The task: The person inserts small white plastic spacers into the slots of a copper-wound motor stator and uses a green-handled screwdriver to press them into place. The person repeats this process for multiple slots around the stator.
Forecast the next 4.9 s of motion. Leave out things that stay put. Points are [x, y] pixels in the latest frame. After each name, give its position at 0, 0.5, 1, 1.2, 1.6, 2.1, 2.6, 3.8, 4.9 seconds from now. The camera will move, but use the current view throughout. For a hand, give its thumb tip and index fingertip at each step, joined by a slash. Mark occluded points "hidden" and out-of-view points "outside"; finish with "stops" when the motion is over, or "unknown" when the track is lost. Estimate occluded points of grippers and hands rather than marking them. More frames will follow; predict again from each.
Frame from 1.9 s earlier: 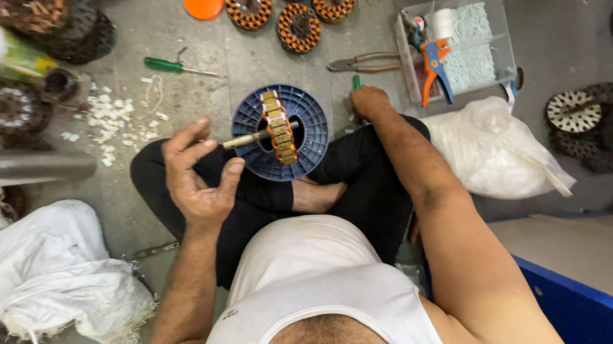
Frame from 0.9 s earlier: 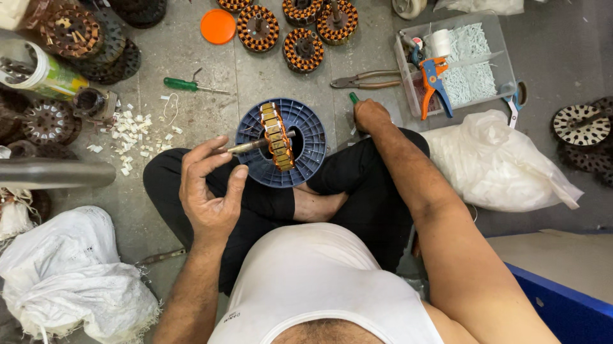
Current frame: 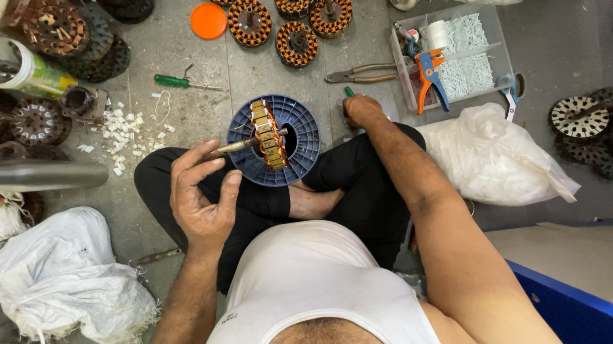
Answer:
small white plastic spacer: hidden [341, 135] [310, 207] [312, 209] [312, 206] [311, 219] [297, 152] [292, 134] [296, 134]
left hand: [241, 172]/[219, 162] [286, 202]/[277, 188] [307, 214]/[312, 209] [308, 216]/[313, 206] [305, 212]/[304, 205] [305, 229]/[302, 222] [280, 156]/[267, 143] [276, 145]/[275, 109] [274, 148]/[274, 111]
right hand: [352, 122]/[349, 113] [349, 138]/[350, 134] [317, 213]/[317, 199] [319, 215]/[320, 201] [319, 209]/[319, 198] [320, 222]/[321, 213] [309, 162]/[307, 150] [298, 142]/[299, 133] [305, 135]/[305, 126]

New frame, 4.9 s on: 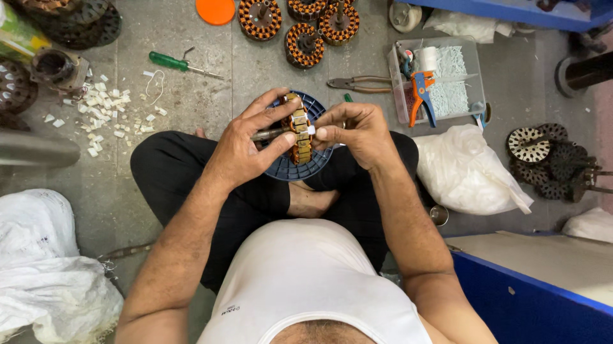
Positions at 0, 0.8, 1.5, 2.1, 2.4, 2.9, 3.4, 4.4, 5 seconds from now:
copper-wound stator with shaft: [299, 128] [297, 131] [295, 129] [299, 132] [300, 131] [300, 133] [295, 134] [287, 134] [287, 134]
green-handled screwdriver: [349, 98] [350, 100] [351, 102] [380, 102] [371, 134] [344, 153] [357, 123] [347, 114] [329, 118]
left hand: [292, 141]/[296, 104] [290, 140]/[295, 107] [306, 166]/[291, 94] [288, 143]/[287, 92] [289, 141]/[290, 93] [289, 142]/[294, 96] [281, 142]/[290, 101] [294, 164]/[273, 122] [296, 162]/[276, 134]
right hand: [320, 131]/[320, 123] [307, 130]/[316, 113] [350, 121]/[355, 109] [361, 108]/[374, 92] [339, 136]/[359, 120] [317, 144]/[334, 133] [322, 129]/[349, 112] [315, 121]/[338, 97] [301, 125]/[311, 101]

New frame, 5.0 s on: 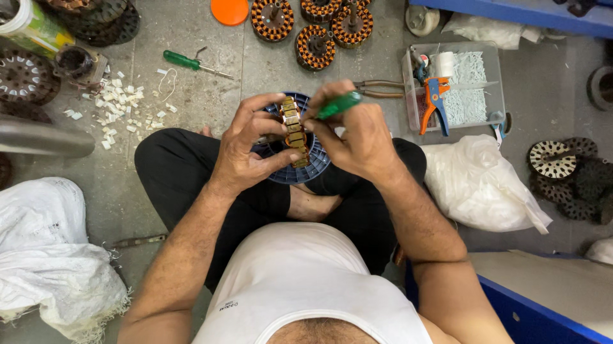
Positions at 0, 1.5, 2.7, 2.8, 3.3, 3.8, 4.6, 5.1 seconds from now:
green-handled screwdriver: [330, 109] [379, 73] [386, 115] stops
small white plastic spacer: hidden hidden hidden hidden [357, 162] [330, 219] [330, 229] [343, 177]
left hand: [301, 158]/[282, 129] [299, 152]/[283, 121] [314, 165]/[310, 103] [313, 164]/[309, 100] [310, 164]/[299, 146] [321, 221]/[323, 216] [328, 231]/[327, 224] [318, 176]/[311, 152]
right hand: [308, 121]/[318, 97] [362, 99]/[373, 73] [355, 115]/[353, 114] [359, 119]/[355, 116] [362, 172]/[369, 169] [342, 228]/[344, 223] [340, 232]/[338, 224] [351, 183]/[354, 174]

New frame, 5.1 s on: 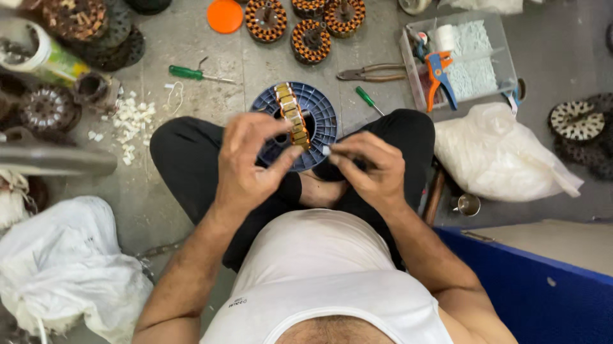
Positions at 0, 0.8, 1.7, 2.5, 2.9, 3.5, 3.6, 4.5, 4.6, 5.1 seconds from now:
copper-wound stator with shaft: [292, 116] [305, 112] [305, 113] [303, 112] [302, 114] [304, 115] [303, 116] [301, 115] [301, 115] [295, 113]
small white plastic spacer: [327, 151] [321, 122] [316, 123] [314, 121] [314, 123] [314, 127] [313, 127] hidden hidden hidden
left hand: [298, 149]/[285, 123] [302, 130]/[304, 85] [300, 132]/[303, 89] [301, 132]/[301, 89] [298, 136]/[302, 90] [298, 139]/[300, 94] [298, 140]/[300, 94] [290, 138]/[300, 93] [290, 137]/[300, 90] [304, 151]/[288, 82]
right hand: [336, 156]/[336, 146] [325, 130]/[329, 119] [322, 128]/[324, 121] [319, 127]/[322, 118] [312, 132]/[314, 123] [322, 127]/[321, 119] [321, 128]/[321, 120] [310, 126]/[317, 118] [311, 127]/[315, 118] [361, 109]/[369, 91]

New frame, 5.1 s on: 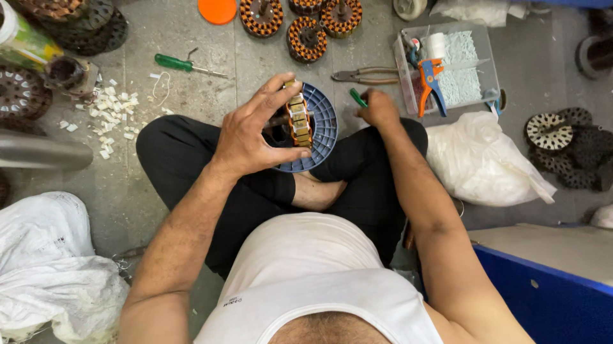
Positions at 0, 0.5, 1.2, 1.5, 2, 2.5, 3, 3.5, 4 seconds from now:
green-handled screwdriver: [361, 100] [363, 103] [369, 111] [347, 106] [325, 112] [342, 114] [355, 115] [361, 88] [363, 109]
left hand: [308, 156]/[298, 86] [310, 159]/[293, 84] [310, 157]/[295, 126] [310, 156]/[291, 128] [309, 154]/[290, 129] [309, 152]/[292, 125] stops
right hand: [355, 114]/[363, 97] [361, 115]/[372, 90] [347, 116]/[365, 99] [321, 117]/[340, 90] [314, 122]/[317, 95] [317, 119]/[330, 100] [320, 121]/[338, 101] [324, 104]/[343, 75] [322, 115]/[345, 94]

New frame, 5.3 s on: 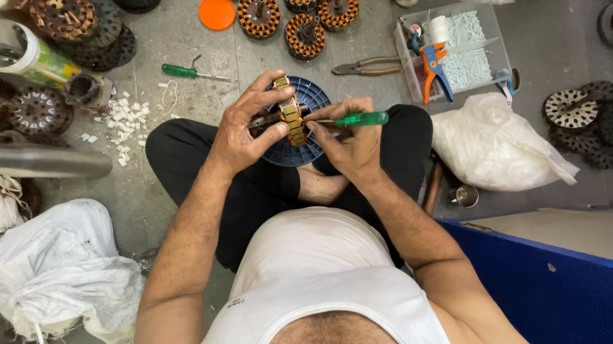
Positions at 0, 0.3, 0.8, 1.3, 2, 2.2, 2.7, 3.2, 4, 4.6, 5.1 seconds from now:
copper-wound stator with shaft: [290, 112] [290, 115] [290, 113] [292, 115] [304, 109] [310, 111] [317, 111] stops
green-handled screwdriver: [346, 120] [353, 125] [346, 135] [364, 84] [380, 102] stops
bunch of small white plastic spacers: hidden hidden hidden hidden hidden hidden hidden hidden [437, 150] [455, 142] [455, 142]
left hand: [284, 132]/[289, 95] [282, 133]/[288, 97] [281, 133]/[287, 97] [295, 150]/[286, 90] [306, 154]/[310, 77] [311, 158]/[309, 79] [301, 158]/[292, 91] [301, 150]/[289, 90] [308, 149]/[290, 111] [336, 182]/[334, 165] [355, 201]/[360, 193]
right hand: [314, 125]/[337, 112] [321, 127]/[346, 115] [312, 127]/[332, 125] [355, 110]/[370, 82] [523, 106]/[527, 101] [490, 125]/[487, 124] [511, 115]/[507, 119] [510, 126]/[508, 129] [422, 149]/[424, 145] [425, 150]/[422, 141] [381, 205]/[380, 199]

